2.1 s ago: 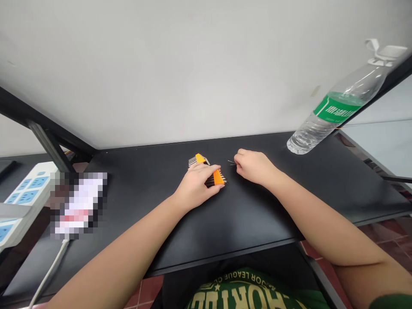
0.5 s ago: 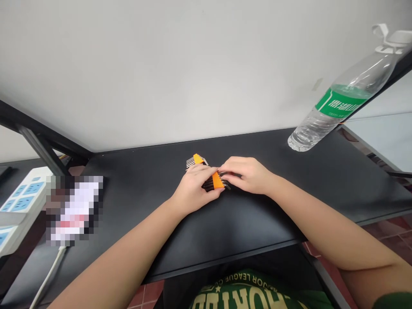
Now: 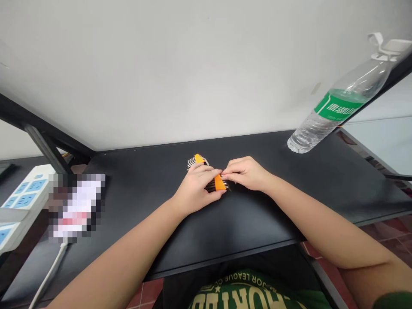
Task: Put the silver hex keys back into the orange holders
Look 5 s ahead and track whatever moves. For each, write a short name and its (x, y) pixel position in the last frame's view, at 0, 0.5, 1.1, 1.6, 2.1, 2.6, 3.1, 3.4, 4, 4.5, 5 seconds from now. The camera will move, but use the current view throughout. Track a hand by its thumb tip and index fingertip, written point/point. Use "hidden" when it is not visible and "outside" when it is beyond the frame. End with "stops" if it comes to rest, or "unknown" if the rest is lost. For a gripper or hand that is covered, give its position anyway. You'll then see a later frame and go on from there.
orange hex key holder: (220, 183) (221, 186) (216, 179) (214, 176) (215, 178) (215, 180) (214, 181) (215, 181) (215, 183) stops
tiny silver hex key: hidden hidden (233, 165) (223, 171) (219, 171) (218, 170) (218, 172) hidden hidden hidden hidden
left hand: (222, 189)/(224, 174) (225, 192)/(227, 176) (219, 185)/(219, 168) (217, 183)/(218, 168) (216, 184)/(217, 170) (217, 186)/(218, 170) (216, 187)/(219, 171) (214, 188)/(218, 171) (214, 188)/(219, 170) (213, 188)/(222, 171) (214, 189)/(223, 171)
right hand: (224, 177)/(222, 182) (222, 178)/(227, 183) (238, 166)/(237, 168) (233, 177)/(231, 177) (227, 173)/(228, 177) (229, 170)/(226, 178) (226, 171)/(222, 179) (226, 173)/(220, 180) (225, 174)/(220, 183) (223, 174)/(222, 185) (224, 173)/(227, 183)

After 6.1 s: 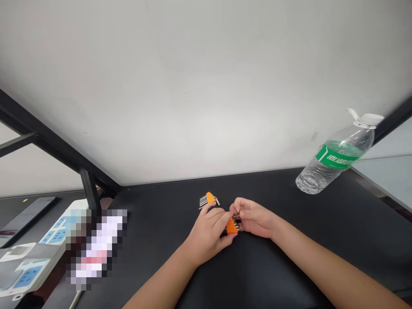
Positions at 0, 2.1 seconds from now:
orange hex key holder: (231, 227) (254, 212)
right hand: (239, 214)/(239, 212) (260, 215)/(257, 204)

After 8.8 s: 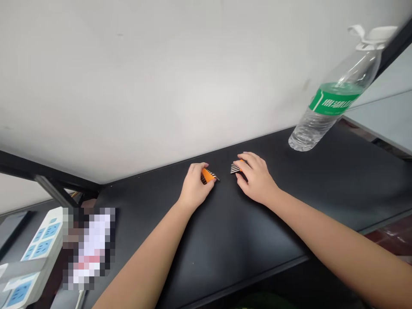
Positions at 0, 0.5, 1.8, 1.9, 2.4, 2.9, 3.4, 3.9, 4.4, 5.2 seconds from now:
orange hex key holder: (207, 175) (213, 183) (216, 180) (217, 179) (208, 173) (216, 179) (212, 178) (206, 178) (213, 187) (209, 182)
silver hex key: hidden hidden hidden hidden hidden hidden (221, 178) (218, 196) (220, 195) (222, 195)
left hand: (212, 179)/(209, 166) (213, 188)/(216, 166) (217, 186)/(216, 168) (216, 185)/(216, 168) (209, 179)/(209, 160) (217, 184)/(217, 164) (213, 183)/(215, 164) (211, 184)/(207, 164) (213, 191)/(217, 172) (210, 185)/(211, 168)
right hand: (239, 175)/(233, 166) (221, 185)/(215, 185) (226, 182)/(222, 182) (227, 182)/(222, 180) (225, 194)/(228, 191) (227, 182)/(229, 182) (235, 177)/(229, 176) (229, 192)/(228, 193) (220, 185)/(217, 183) (233, 177)/(233, 179)

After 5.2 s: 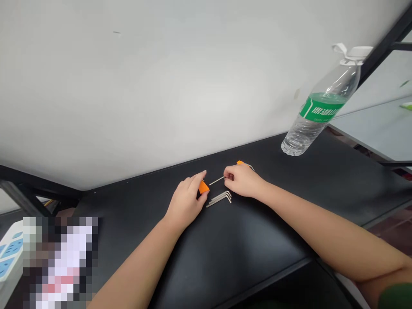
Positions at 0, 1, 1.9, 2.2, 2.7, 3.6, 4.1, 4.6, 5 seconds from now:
orange hex key holder: (203, 187) (206, 187) (208, 187) (207, 188) (210, 189) (213, 191) stops
silver hex key: (217, 180) (216, 199) (221, 198) stops
thin silver hex key: hidden hidden (215, 180) (221, 187) (220, 196) stops
small silver hex key: hidden hidden hidden hidden hidden (217, 184) (225, 185) (223, 192) (223, 193)
left hand: (205, 190)/(207, 172) (208, 194)/(207, 171) (210, 194)/(209, 178) (209, 193)/(208, 178) (212, 196)/(209, 171) (215, 197)/(215, 175) (213, 196)/(214, 183) (212, 195)/(212, 179) (217, 198)/(214, 174)
right hand: (228, 182)/(229, 184) (228, 201)/(226, 201) (226, 183)/(221, 182) (233, 185)/(229, 187) (227, 188)/(222, 191) (222, 187)/(223, 192) (235, 186)/(237, 189) (234, 188)/(227, 194) (225, 184)/(221, 186)

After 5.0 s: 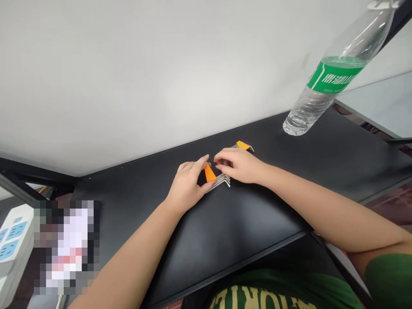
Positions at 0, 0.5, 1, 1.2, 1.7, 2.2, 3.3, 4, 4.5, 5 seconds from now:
large silver hex key: (219, 184) (219, 184) (219, 184) (219, 184) (215, 189) (218, 168) (200, 176) stops
long silver hex key: (216, 183) (216, 183) (216, 183) (216, 183) (216, 183) (216, 183) (215, 185) (214, 165) (211, 169) hidden
tiny silver hex key: (213, 164) (221, 165) (220, 176) hidden hidden hidden hidden hidden hidden hidden
left hand: (213, 180)/(210, 156) (205, 175)/(204, 159) (206, 175)/(201, 154) (206, 176)/(202, 155) (207, 176)/(203, 156) (206, 174)/(202, 158) stops
right hand: (221, 166)/(217, 168) (231, 162)/(225, 166) (230, 171)/(227, 178) (226, 183)/(226, 184) (225, 188)/(224, 188) (231, 167)/(232, 171) (226, 180)/(225, 182) (228, 163)/(228, 169) (225, 172)/(213, 171) (227, 178)/(226, 179)

